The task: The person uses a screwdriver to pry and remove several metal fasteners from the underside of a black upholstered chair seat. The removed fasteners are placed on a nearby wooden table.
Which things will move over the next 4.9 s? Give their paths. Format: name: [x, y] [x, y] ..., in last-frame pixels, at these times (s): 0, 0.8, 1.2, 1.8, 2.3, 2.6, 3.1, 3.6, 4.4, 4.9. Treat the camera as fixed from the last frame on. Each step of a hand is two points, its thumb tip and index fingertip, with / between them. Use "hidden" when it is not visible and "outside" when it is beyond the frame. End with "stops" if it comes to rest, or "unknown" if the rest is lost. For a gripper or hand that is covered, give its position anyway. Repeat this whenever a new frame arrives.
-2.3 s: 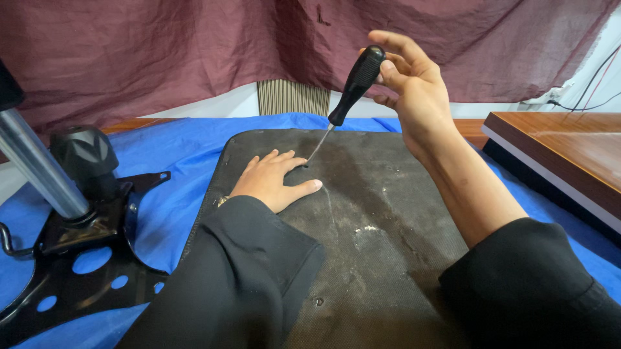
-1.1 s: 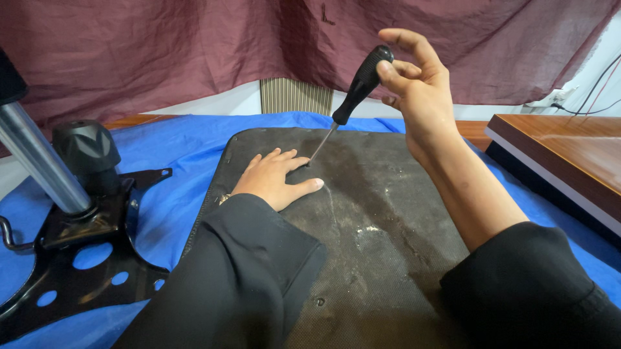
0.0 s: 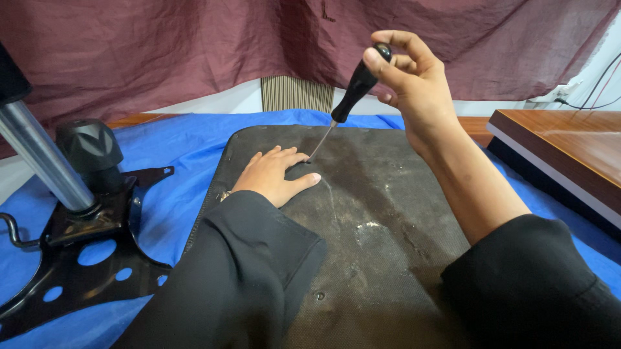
black-handled screwdriver: [348, 100] [344, 99] [346, 97] [343, 93] [270, 89] [224, 98] [221, 97] [212, 98] [211, 98] [219, 98]
left hand: [316, 179]/[305, 157] [315, 181]/[304, 158] [314, 181]/[303, 158] [316, 219]/[300, 180] [261, 216]/[223, 165] [209, 169]/[226, 156] [216, 160]/[227, 151] [226, 150]/[236, 146] [234, 151]/[230, 153] [225, 136]/[231, 140]
right hand: [369, 58]/[374, 39] [369, 60]/[368, 40] [371, 59]/[368, 36] [341, 79]/[363, 25] [278, 54]/[289, 42] [222, 67]/[231, 29] [213, 64]/[226, 14] [205, 72]/[215, 3] [203, 46]/outside [221, 37]/[220, 1]

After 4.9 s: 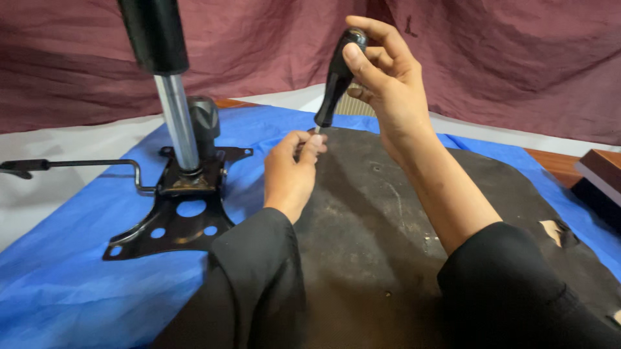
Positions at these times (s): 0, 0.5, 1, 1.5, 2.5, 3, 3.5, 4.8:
black-handled screwdriver: [329, 105] [333, 107] [345, 112] [334, 107] [335, 107] [330, 106] [332, 107] [338, 107]
left hand: [317, 138]/[320, 143] [324, 141]/[319, 149] [337, 148]/[327, 146] [325, 140]/[331, 137] [321, 141]/[325, 136] [313, 140]/[324, 141] [306, 140]/[321, 132] [269, 136]/[287, 131]
right hand: [347, 53]/[350, 22] [359, 56]/[370, 18] [363, 46]/[370, 29] [355, 54]/[356, 31] [348, 54]/[354, 17] [350, 60]/[365, 14] [354, 58]/[361, 28] [369, 51]/[368, 19]

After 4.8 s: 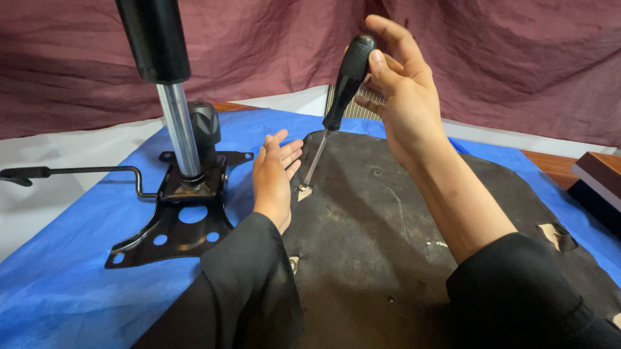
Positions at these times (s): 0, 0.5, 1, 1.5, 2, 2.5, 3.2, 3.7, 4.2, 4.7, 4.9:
right hand: [369, 55]/[369, 23] [363, 56]/[364, 34] [366, 58]/[370, 28] [363, 57]/[361, 27] [355, 57]/[362, 29] [366, 60]/[369, 20] [364, 60]/[370, 18] [348, 59]/[353, 34] [357, 46]/[361, 17] [356, 49]/[350, 24] [349, 52]/[354, 24]

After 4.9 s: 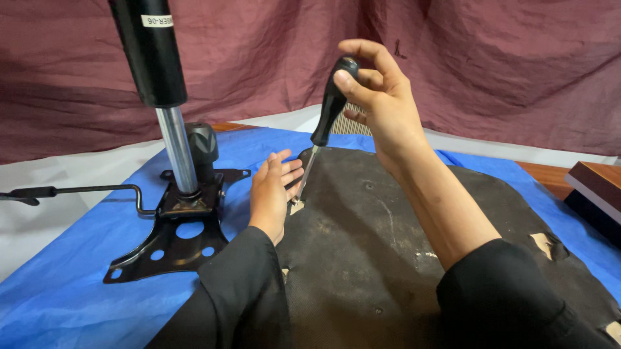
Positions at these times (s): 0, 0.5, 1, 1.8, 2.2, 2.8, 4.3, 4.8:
black-handled screwdriver: [324, 127] [323, 124] [323, 127] [322, 130] [320, 131] [302, 128] [320, 127] [317, 127]
right hand: [338, 76]/[342, 50] [345, 71]/[339, 49] [340, 78]/[344, 55] [332, 71]/[336, 50] [328, 70]/[330, 51] [316, 76]/[309, 47] [343, 73]/[345, 48] [343, 79]/[337, 54]

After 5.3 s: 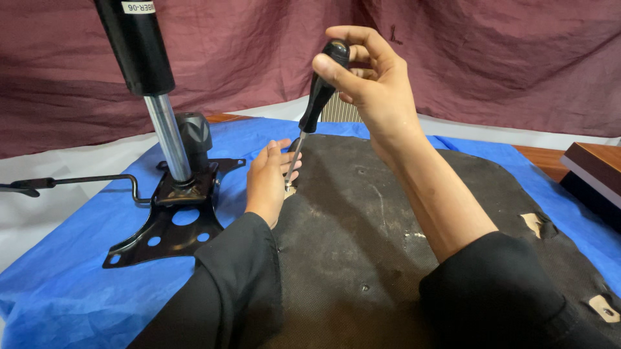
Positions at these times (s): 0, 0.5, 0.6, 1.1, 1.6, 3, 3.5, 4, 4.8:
left hand: [272, 141]/[291, 141] [271, 142]/[289, 142] [271, 142]/[289, 142] [272, 140]/[291, 140] [272, 142]/[291, 142] [274, 140]/[292, 140] [273, 140]/[292, 141] [275, 137]/[295, 138] [293, 186]/[298, 160]
right hand: [319, 62]/[325, 29] [321, 65]/[323, 24] [334, 68]/[334, 28] [331, 63]/[332, 35] [313, 66]/[319, 30] [338, 67]/[340, 34] [321, 69]/[329, 30] [315, 72]/[322, 44] [328, 72]/[335, 30]

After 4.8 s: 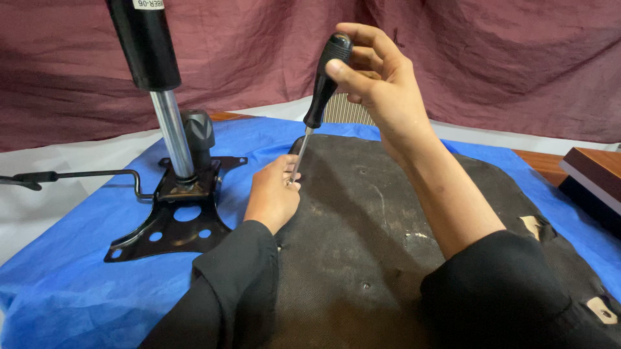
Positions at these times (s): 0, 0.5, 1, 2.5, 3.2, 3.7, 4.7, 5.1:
black-handled screwdriver: [316, 110] [318, 111] [358, 118] [428, 238] hidden hidden [433, 207] [433, 201]
left hand: [293, 185]/[298, 160] [305, 184]/[294, 161] [290, 175]/[301, 154] [475, 182]/[466, 167] [462, 211]/[484, 195] [480, 218]/[485, 201] [445, 215]/[434, 183] [445, 206]/[433, 182]
right hand: [332, 72]/[339, 31] [338, 71]/[342, 28] [396, 67]/[400, 62] [477, 190]/[480, 181] outside outside outside outside

